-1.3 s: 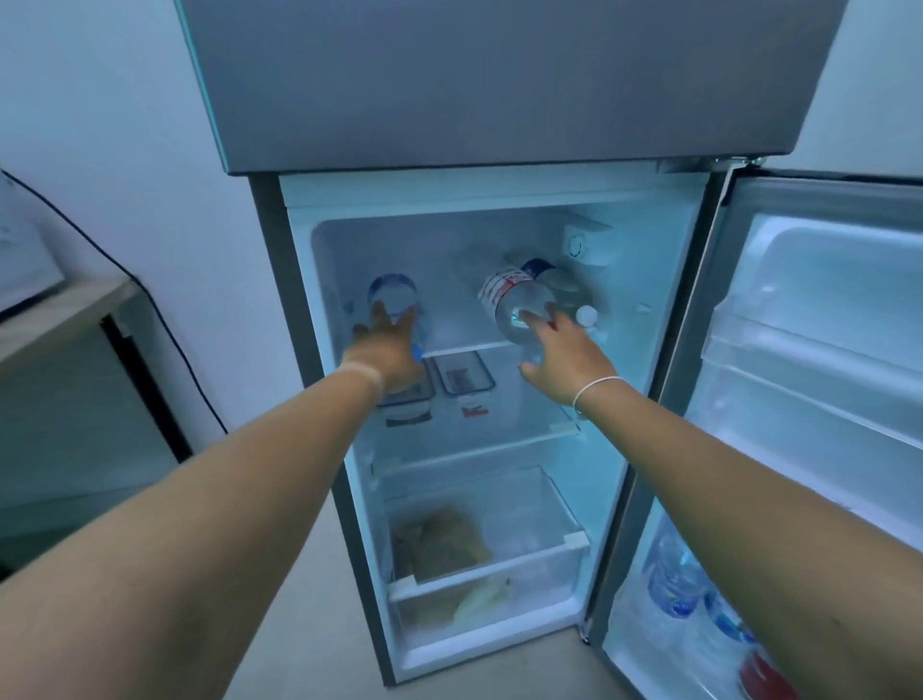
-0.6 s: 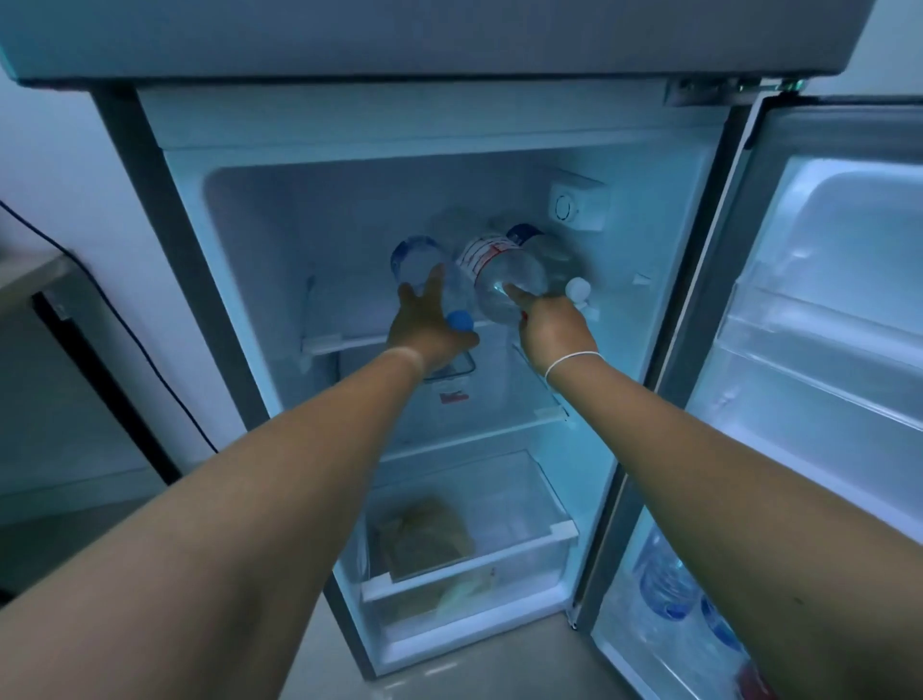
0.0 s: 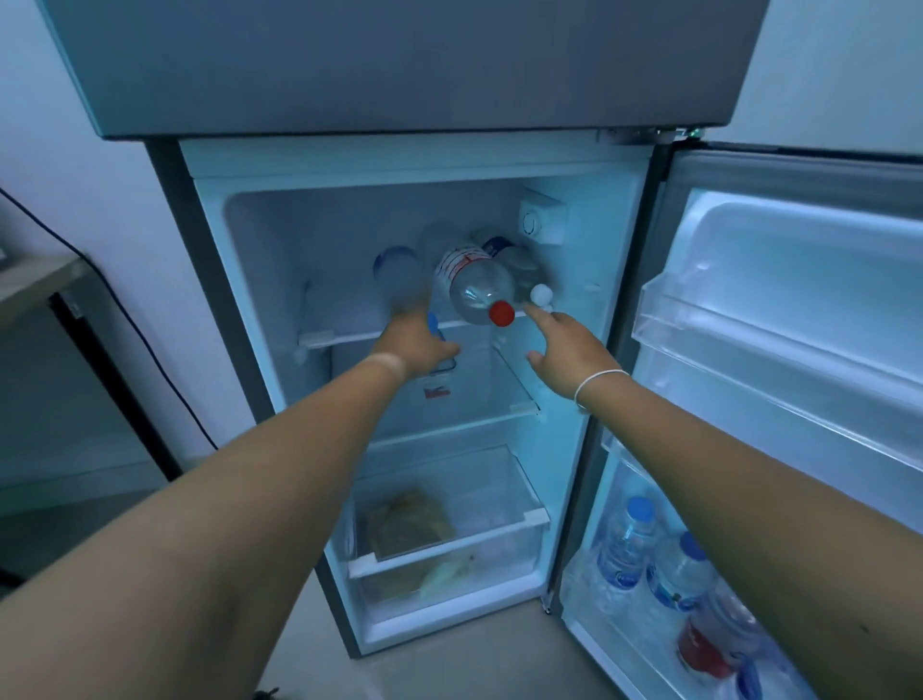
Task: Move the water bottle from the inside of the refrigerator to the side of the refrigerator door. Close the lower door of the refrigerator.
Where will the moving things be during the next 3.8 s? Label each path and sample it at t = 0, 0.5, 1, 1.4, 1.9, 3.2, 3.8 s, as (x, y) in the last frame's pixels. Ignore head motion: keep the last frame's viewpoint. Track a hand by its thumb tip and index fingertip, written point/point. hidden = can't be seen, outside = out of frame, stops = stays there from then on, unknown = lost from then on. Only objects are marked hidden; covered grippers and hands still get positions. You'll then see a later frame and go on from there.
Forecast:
clear water bottle with blue cap: (408, 286) (424, 295) (424, 295) (424, 295) (424, 295) hidden hidden
gray lower refrigerator door: (757, 419) (757, 419) outside outside hidden (507, 488) (488, 427)
left hand: (458, 342)/(426, 272) (529, 413)/(495, 344) outside outside unknown
right hand: (529, 345)/(524, 299) (641, 403)/(616, 340) outside outside unknown

